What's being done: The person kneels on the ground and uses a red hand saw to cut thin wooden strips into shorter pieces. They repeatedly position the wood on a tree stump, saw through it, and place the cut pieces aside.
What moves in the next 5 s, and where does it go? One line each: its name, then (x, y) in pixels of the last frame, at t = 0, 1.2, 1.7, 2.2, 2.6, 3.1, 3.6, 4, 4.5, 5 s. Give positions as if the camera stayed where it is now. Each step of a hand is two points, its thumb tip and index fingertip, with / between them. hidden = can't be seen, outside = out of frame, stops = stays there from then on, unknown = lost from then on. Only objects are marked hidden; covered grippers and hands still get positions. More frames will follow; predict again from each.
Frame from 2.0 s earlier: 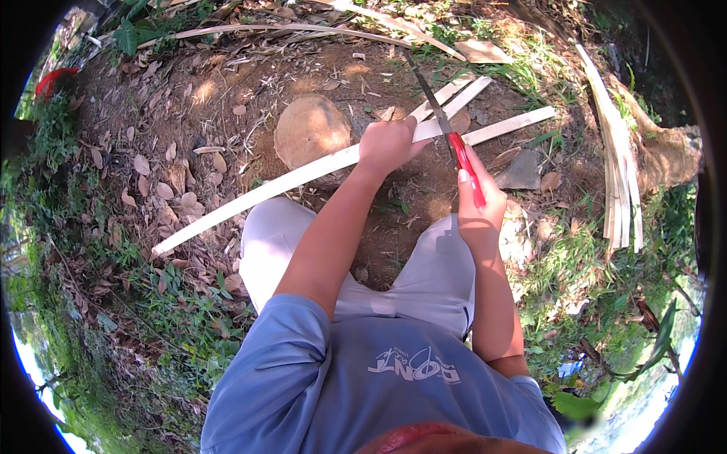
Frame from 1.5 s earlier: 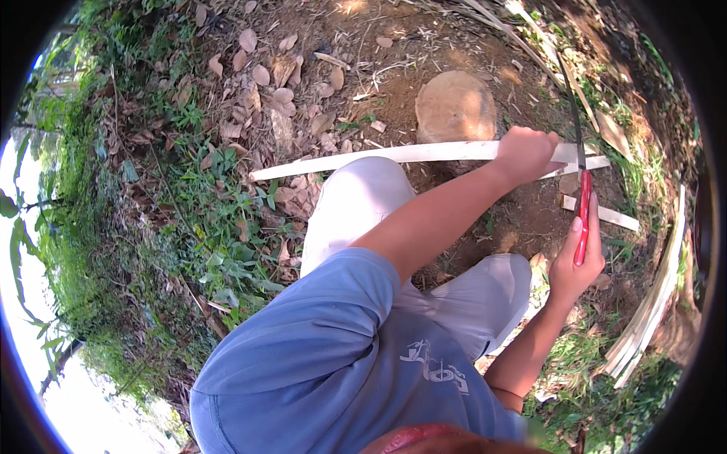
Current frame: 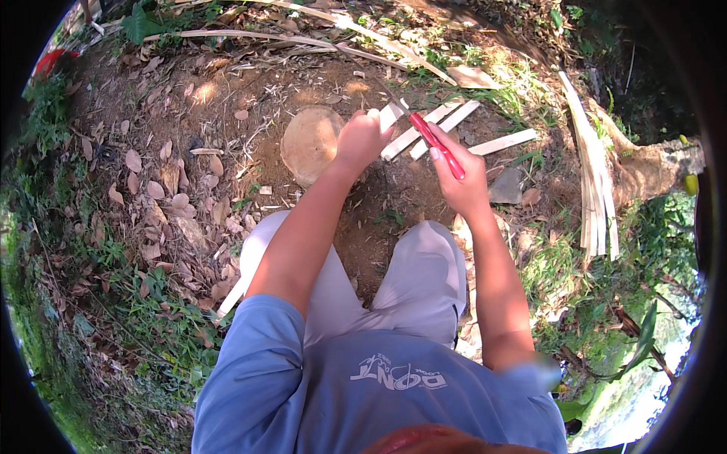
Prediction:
red-handled hand saw: (411, 116) (417, 103) (399, 114) (373, 85) (357, 91) (422, 142) (446, 160) (368, 91) (465, 174) (384, 109)
long wooden strip: (384, 118) (372, 111) (396, 138) (375, 117) (361, 120) (367, 119) stops
left hand: (391, 131)/(373, 126) (378, 125)/(365, 121) (400, 145)/(391, 139) (384, 129)/(373, 125) (367, 131)/(354, 123) stops
right hand: (433, 152)/(432, 127) (451, 135)/(446, 108) (417, 142)/(415, 120) (397, 121)/(396, 95) (383, 121)/(378, 97) (467, 183)/(452, 152) (490, 206)/(479, 176) (399, 119)/(392, 95) (516, 229)/(506, 191) (418, 141)/(411, 115)

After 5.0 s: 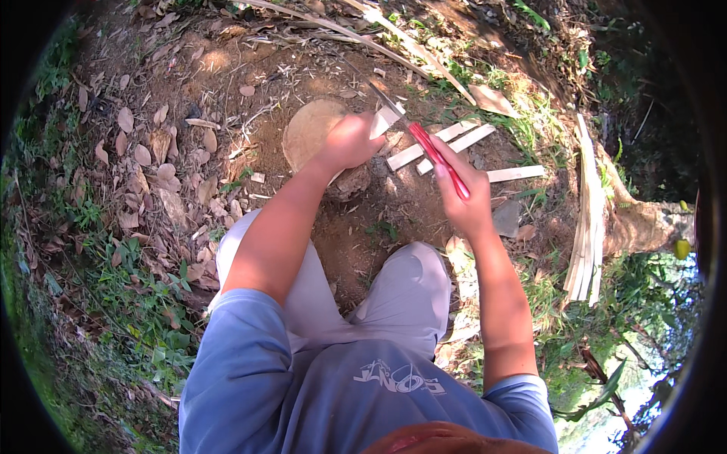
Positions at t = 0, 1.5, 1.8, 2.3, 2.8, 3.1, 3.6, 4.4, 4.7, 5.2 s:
red-handled hand saw: (409, 124) (402, 108) (450, 178) (404, 114) (454, 186) (445, 171) (438, 161) (401, 113) (473, 216) (498, 230)
long wooden strip: (383, 121) (376, 118) (379, 121) (383, 126) (384, 123) (381, 124) (383, 121) (379, 122) (334, 177) (327, 175)
right hand: (437, 166)/(436, 137) (435, 149)/(434, 122) (478, 234)/(479, 204) (420, 145)/(420, 120) (486, 244)/(486, 211) (484, 224)/(481, 189) (468, 214)/(467, 184) (423, 154)/(423, 128) (507, 286)/(510, 262) (533, 297)/(536, 269)

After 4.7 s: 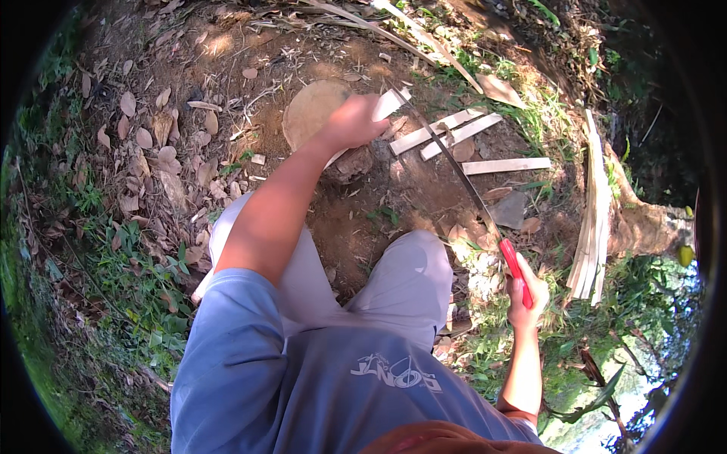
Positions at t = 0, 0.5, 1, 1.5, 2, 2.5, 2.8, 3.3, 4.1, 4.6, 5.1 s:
red-handled hand saw: (477, 201) (503, 215) (444, 117) (394, 73) (451, 153) (387, 75) (468, 182) (402, 96) (433, 134) (394, 83) (475, 196)
long wooden strip: (335, 158) (329, 156) (382, 102) (307, 164) (306, 169) (306, 167) (308, 169) (309, 166) (307, 161) (313, 156) (309, 164)
right hand: (510, 276)/(514, 251) (537, 289)/(541, 259) (474, 178)/(479, 148) (421, 105)/(420, 83) (486, 213)/(485, 172) (411, 110)/(412, 88) (501, 242)/(502, 202) (425, 137)/(425, 108) (468, 192)/(468, 158) (417, 121)/(418, 95) (504, 261)/(505, 221)

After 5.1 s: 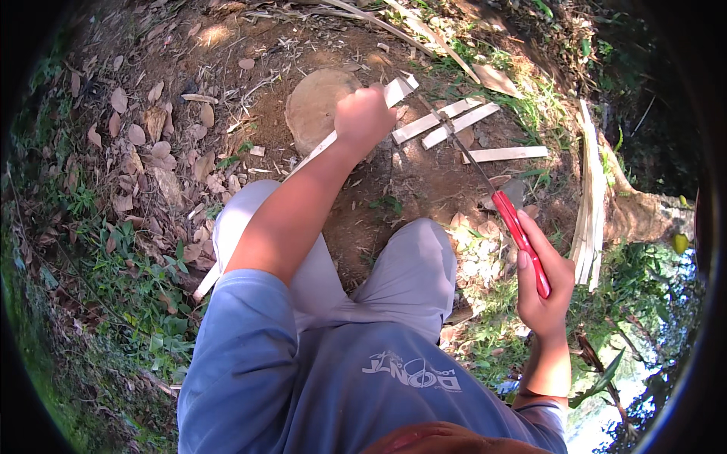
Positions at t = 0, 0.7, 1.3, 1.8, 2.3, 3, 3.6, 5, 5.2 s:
red-handled hand saw: (487, 184) (474, 172) (407, 79) (463, 152) (449, 135) (402, 78) (417, 94) (485, 142) (433, 150)
long wooden strip: (311, 155) (309, 158) (308, 162) (309, 164) (308, 159) (315, 146) (317, 143) (354, 85) (356, 85)
left hand: (389, 112)/(375, 102) (388, 109)/(376, 102) (387, 109)/(376, 103) (390, 111)/(378, 104) (386, 108)/(375, 100) (385, 106)/(373, 98) (376, 107)/(362, 96) (357, 97)/(342, 91) (358, 97)/(345, 90)
right hand: (517, 246)/(517, 208) (509, 232)/(508, 199) (440, 120)/(437, 91) (503, 214)/(501, 178) (481, 186)/(480, 157) (433, 120)/(428, 93) (439, 141)/(437, 107) (491, 193)/(501, 168) (481, 213)/(488, 176)

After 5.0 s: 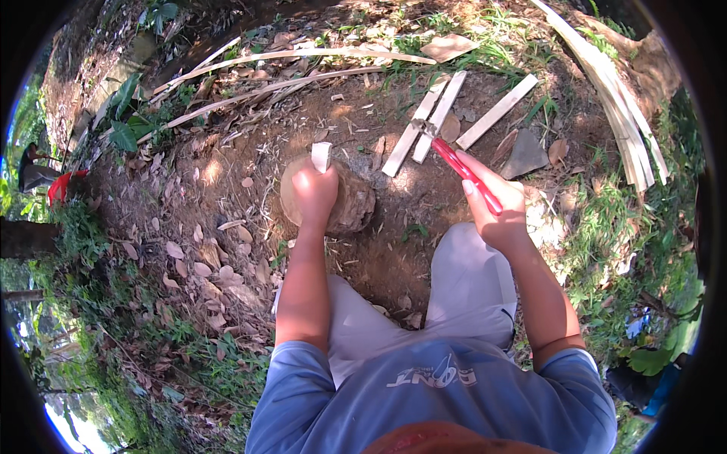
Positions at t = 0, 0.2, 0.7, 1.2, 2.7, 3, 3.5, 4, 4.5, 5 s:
red-handled hand saw: (433, 138) (383, 187) (414, 133) (466, 182) (526, 219) (525, 221) (497, 210) (478, 199) stops
long wooden strip: (321, 157) (323, 156) (325, 154) (314, 217) (341, 61) (291, 235) (331, 171) (324, 173) (326, 177) (327, 171)
short wooden strip: (498, 111) (498, 111) (498, 111) (498, 111) (498, 111) (498, 111) (498, 111) (498, 111) (499, 111) (467, 112)
left hand: (329, 165)/(318, 166) (330, 164)/(318, 165) (330, 166)/(321, 167) (327, 166)/(328, 171) (352, 51)/(340, 75) (409, 69)/(385, 80) (335, 182)/(318, 157) (329, 183)/(311, 162) (329, 184)/(313, 162) (331, 182)/(319, 159)
right hand: (461, 186)/(457, 155) (447, 219)/(430, 183) (454, 193)/(445, 158) (515, 219)/(512, 190) (554, 260)/(550, 264) (552, 254)/(544, 256) (535, 255)/(528, 263) (510, 176)/(514, 178) (470, 122)/(475, 135) (447, 137)/(440, 139)

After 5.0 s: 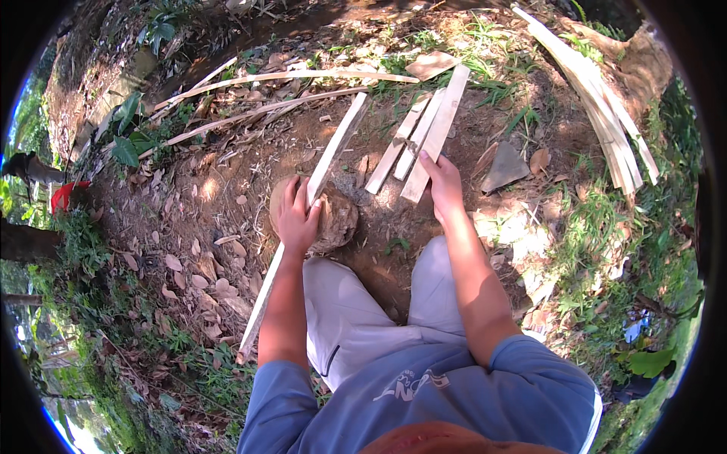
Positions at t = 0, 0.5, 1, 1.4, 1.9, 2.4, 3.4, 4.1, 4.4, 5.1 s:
long wooden strip: (311, 191) (301, 192) (314, 195) (310, 256) (333, 211) (329, 225) (331, 222) (323, 213) (312, 235) (304, 216)
short wooden strip: (438, 131) (397, 205) (351, 179) (338, 171) (341, 185) (353, 179) (356, 171) (348, 157) (351, 142) (374, 126)
left hand: (316, 202)/(304, 180) (296, 195)/(295, 191) (311, 193)/(320, 191) (338, 213)/(320, 204) (326, 236)/(325, 215) (329, 225)/(330, 212) (342, 224)/(327, 212) (335, 207)/(320, 187) (285, 266)/(281, 261) (288, 250)/(268, 249)
right hand: (421, 155)/(416, 157) (377, 237)/(373, 235) (317, 241)/(322, 231) (315, 243)/(321, 240) (352, 173)/(342, 148) (352, 174)/(343, 154) (346, 169)/(343, 165) (354, 135)/(360, 143) (362, 110)/(364, 117) (390, 100)/(388, 107)

